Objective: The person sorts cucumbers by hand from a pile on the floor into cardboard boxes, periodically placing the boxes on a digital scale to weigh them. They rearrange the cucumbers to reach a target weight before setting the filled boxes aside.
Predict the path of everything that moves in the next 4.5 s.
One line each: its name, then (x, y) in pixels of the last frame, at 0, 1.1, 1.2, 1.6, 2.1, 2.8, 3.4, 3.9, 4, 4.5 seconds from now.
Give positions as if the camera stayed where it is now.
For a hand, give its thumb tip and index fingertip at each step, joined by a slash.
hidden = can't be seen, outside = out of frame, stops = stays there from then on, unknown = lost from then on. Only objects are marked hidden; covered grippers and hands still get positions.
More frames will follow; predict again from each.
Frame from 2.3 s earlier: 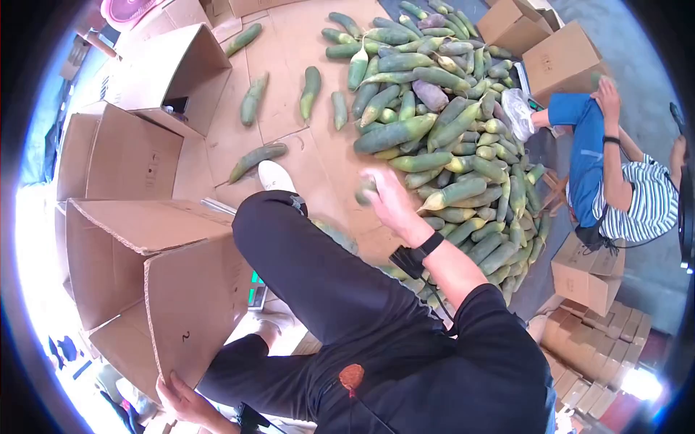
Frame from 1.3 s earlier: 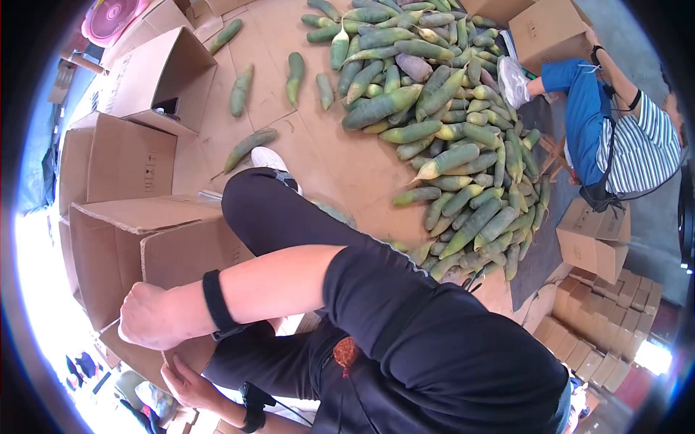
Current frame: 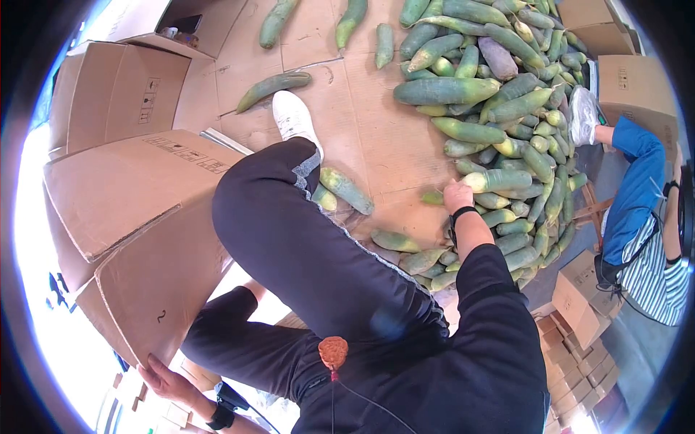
large open cardboard box marked 2: (136, 244) (107, 304) (108, 308) (120, 316) (113, 270) (147, 281) (144, 278) (141, 280) (134, 292) (122, 313)
cucumber with a pale cream end: (497, 181) (220, 277) hidden hidden hidden hidden hidden hidden hidden hidden
left hand: (146, 357)/(142, 355) (151, 365)/(154, 373) (152, 367)/(155, 373) (157, 369)/(155, 369) (161, 371)/(157, 370) (159, 360)/(151, 356) (158, 365)/(155, 359) (159, 364)/(154, 364) (162, 366)/(160, 369) (163, 371)/(164, 377)

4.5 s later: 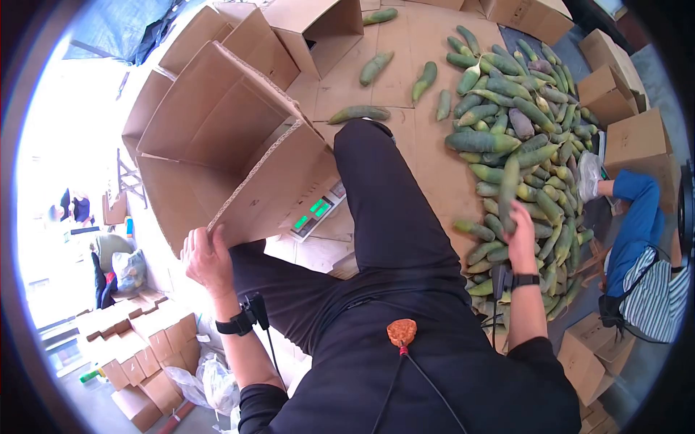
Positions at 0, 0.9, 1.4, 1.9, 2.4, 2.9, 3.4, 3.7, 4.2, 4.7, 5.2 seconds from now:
large open cardboard box marked 2: (233, 152) (238, 141) (256, 164) (257, 157) (258, 161) (253, 160) (239, 154) (236, 162) (242, 157) (247, 145) (242, 150)
pale gray-green cucumber: (527, 287) (527, 287) (527, 287) (527, 287) (526, 286) (523, 273) (422, 111) (221, 137) hidden hidden hidden
blue-green cucumber with a yellowish end: (399, 203) (399, 203) (399, 203) (399, 203) (399, 203) (399, 203) (399, 203) (399, 203) (399, 203) (399, 203) (389, 191)
left hand: (220, 224)/(210, 236) (220, 228)/(209, 234) (219, 225)/(209, 231) (217, 222)/(205, 229) (218, 221)/(211, 232) (215, 224)/(205, 233) (222, 227)/(211, 235) (221, 227)/(211, 235) (221, 228)/(212, 231) (207, 231)/(203, 231) (202, 235)/(196, 237)
right hand: (514, 214)/(513, 200) (240, 188)/(241, 185) (455, 151)/(448, 142) (512, 303)/(512, 304) (512, 283)/(510, 289) (512, 272)/(506, 274) (446, 151)/(450, 115) (262, 137)/(257, 118) (281, 119)/(271, 121) (408, 174)/(411, 172) (395, 198)/(398, 185)

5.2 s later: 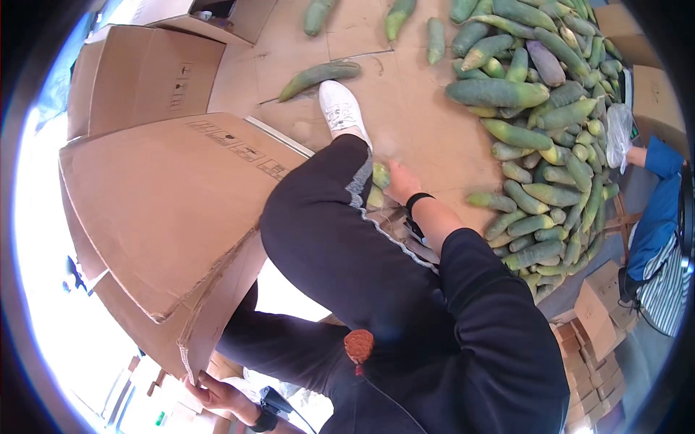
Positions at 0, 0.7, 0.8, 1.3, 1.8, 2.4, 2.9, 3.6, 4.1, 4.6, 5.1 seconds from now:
large open cardboard box marked 2: (174, 233) (155, 262) (149, 271) (143, 304) (164, 251) (169, 234) (179, 237) (137, 279) (127, 277) (155, 258) (177, 233)
blue-green cucumber with a yellowish end: (381, 176) (426, 131) (399, 93) (85, 348) hidden hidden hidden hidden hidden hidden hidden
green cucumber with a yellow-green tip: (375, 197) (375, 197) (375, 197) (375, 197) (375, 197) (375, 197) (393, 209) (135, 290) (144, 385) hidden hidden
large thick dark green cucumber: (496, 93) (496, 93) (496, 93) (496, 93) (496, 93) (496, 93) (496, 93) (496, 93) (496, 93) (493, 101) (489, 108)
left hand: (193, 373)/(189, 369) (199, 370)/(197, 373) (197, 370)/(196, 374) (199, 378)/(199, 382) (197, 372)/(196, 373) (188, 373)/(184, 368) (193, 374)/(190, 370) (195, 373)/(194, 375) (197, 376)/(198, 378) (198, 372)/(199, 374) (196, 373)/(194, 369)
right hand: (390, 188)/(391, 167) (421, 147)/(437, 104) (399, 125)/(425, 53) (111, 361)/(69, 344) (200, 112)/(195, 87) (371, 201)/(377, 185) (380, 204)/(381, 187) (275, 278)/(242, 132) (162, 358)/(156, 341) (363, 95)/(360, 85) (515, 101)/(512, 76)

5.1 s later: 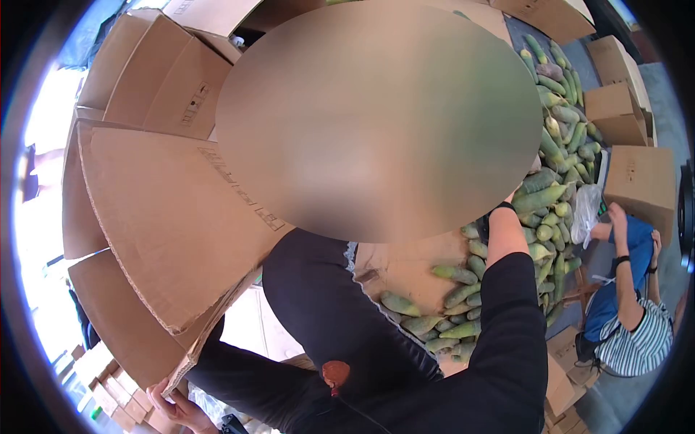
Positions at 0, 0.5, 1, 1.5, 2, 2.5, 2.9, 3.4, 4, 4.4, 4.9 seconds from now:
large open cardboard box marked 2: (168, 250) (144, 262) (125, 342) (115, 342) (113, 288) (143, 284) (165, 262) (173, 254) (157, 295) (144, 329) (147, 355)
large thick dark green cucumber: (467, 192) (463, 197) (434, 184) (75, 311) (154, 269) (211, 243) stops
tapered bright green cucumber: (486, 220) (486, 220) (486, 220) (486, 220) (486, 220) (486, 220) (486, 220) (483, 213) (464, 221) (418, 182) (116, 363)
left hand: (164, 387)/(163, 382) (167, 383)/(165, 383) (174, 390)/(168, 393) (179, 399)/(175, 400) (179, 398)/(176, 396) (179, 396)/(173, 392) (174, 389)/(171, 387) (168, 391)/(169, 387) (171, 385)/(168, 389) (172, 389)/(164, 390) (169, 400)/(155, 394)
right hand: (490, 188)/(492, 165) (468, 218)/(482, 198) (424, 239)/(432, 202) unknown

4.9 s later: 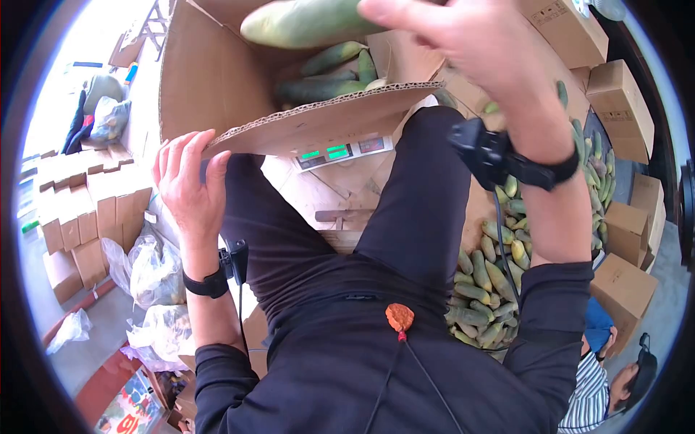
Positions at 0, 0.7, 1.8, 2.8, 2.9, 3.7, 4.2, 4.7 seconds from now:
large open cardboard box marked 2: (282, 76) (299, 85) (315, 81) (310, 65) (312, 59) (324, 57) (325, 51) (318, 61)
curved gray cucumber with a lime-green end: (465, 261) (465, 261) (452, 244) (570, 110) (566, 63) hidden hidden hidden
left hand: (227, 148)/(209, 132) (229, 145)/(213, 125) (231, 138)/(221, 121) (239, 146)/(229, 127) (241, 145)/(229, 127) (237, 141)/(225, 128) (226, 143)/(220, 132) (245, 134)/(221, 129)
right hand: (380, 0)/outside (512, 188)/(512, 182) (450, 255)/(447, 251) (592, 153)/(596, 143) (604, 119)/(611, 106) (519, 126)/(520, 116) (507, 170)/(514, 167) (505, 155)/(515, 154)

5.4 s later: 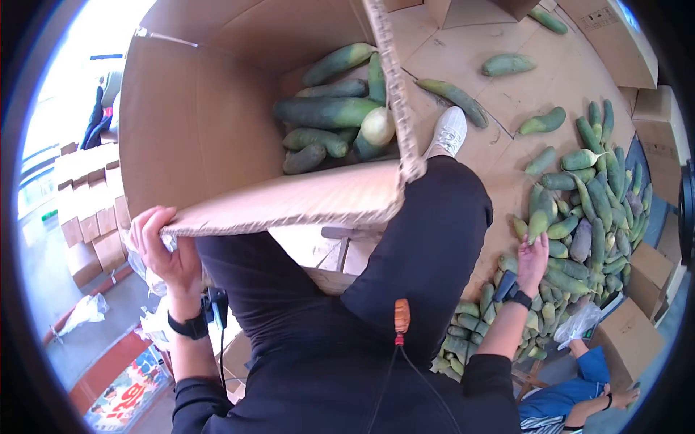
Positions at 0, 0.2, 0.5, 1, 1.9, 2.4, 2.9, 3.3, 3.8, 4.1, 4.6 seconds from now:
large open cardboard box marked 2: (266, 114) (261, 123) (214, 150) (190, 188) (179, 207) (151, 214) (229, 106) (258, 118) (248, 91) (224, 102) (168, 102)
smaller open cardboard box: hidden hidden hidden (189, 366) (189, 366) (189, 366) (189, 366) (215, 359) stops
green cucumber with a tapered yellow-green end: (540, 212) (532, 215) (615, 187) (230, 133) hidden hidden hidden hidden hidden hidden hidden
left hand: (183, 220)/(169, 211) (186, 220)/(167, 212) (185, 228)/(165, 218) (183, 234)/(163, 228) (161, 251)/(143, 238) (144, 268)/(130, 259) (173, 295)/(163, 289) (197, 351)/(203, 353) (192, 344)/(197, 351) (126, 280)/(125, 263) (137, 158)/(143, 159)
right hand: (539, 237)/(542, 231) (530, 249)/(536, 239) (592, 291)/(606, 269) (247, 234)/(239, 129) (502, 266)/(503, 254) (520, 241)/(519, 225) (421, 101)/(426, 37) (355, 98)/(371, 29) (383, 93)/(398, 29) (337, 84)/(364, 30) (308, 7)/(343, 31)

